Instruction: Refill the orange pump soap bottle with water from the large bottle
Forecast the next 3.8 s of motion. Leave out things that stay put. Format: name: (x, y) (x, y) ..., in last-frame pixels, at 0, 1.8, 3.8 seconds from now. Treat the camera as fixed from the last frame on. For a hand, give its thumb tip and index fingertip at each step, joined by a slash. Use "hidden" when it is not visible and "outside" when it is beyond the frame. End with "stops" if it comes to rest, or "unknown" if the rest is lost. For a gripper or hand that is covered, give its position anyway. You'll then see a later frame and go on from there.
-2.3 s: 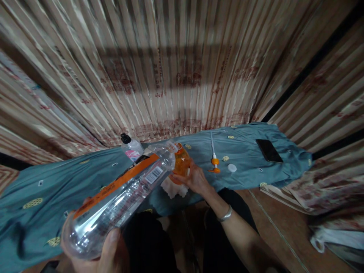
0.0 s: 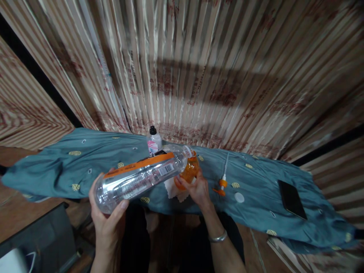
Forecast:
large clear bottle with orange label: (142, 178) (134, 182) (133, 184)
left hand: (125, 196)/(101, 175) (128, 200)/(97, 174) (125, 202)/(93, 175)

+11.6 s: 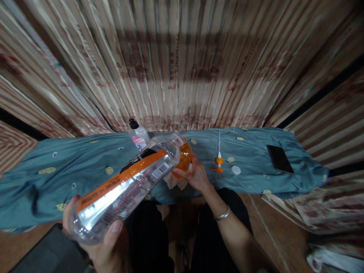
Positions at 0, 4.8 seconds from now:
left hand: (120, 214)/(76, 196) (125, 218)/(64, 202)

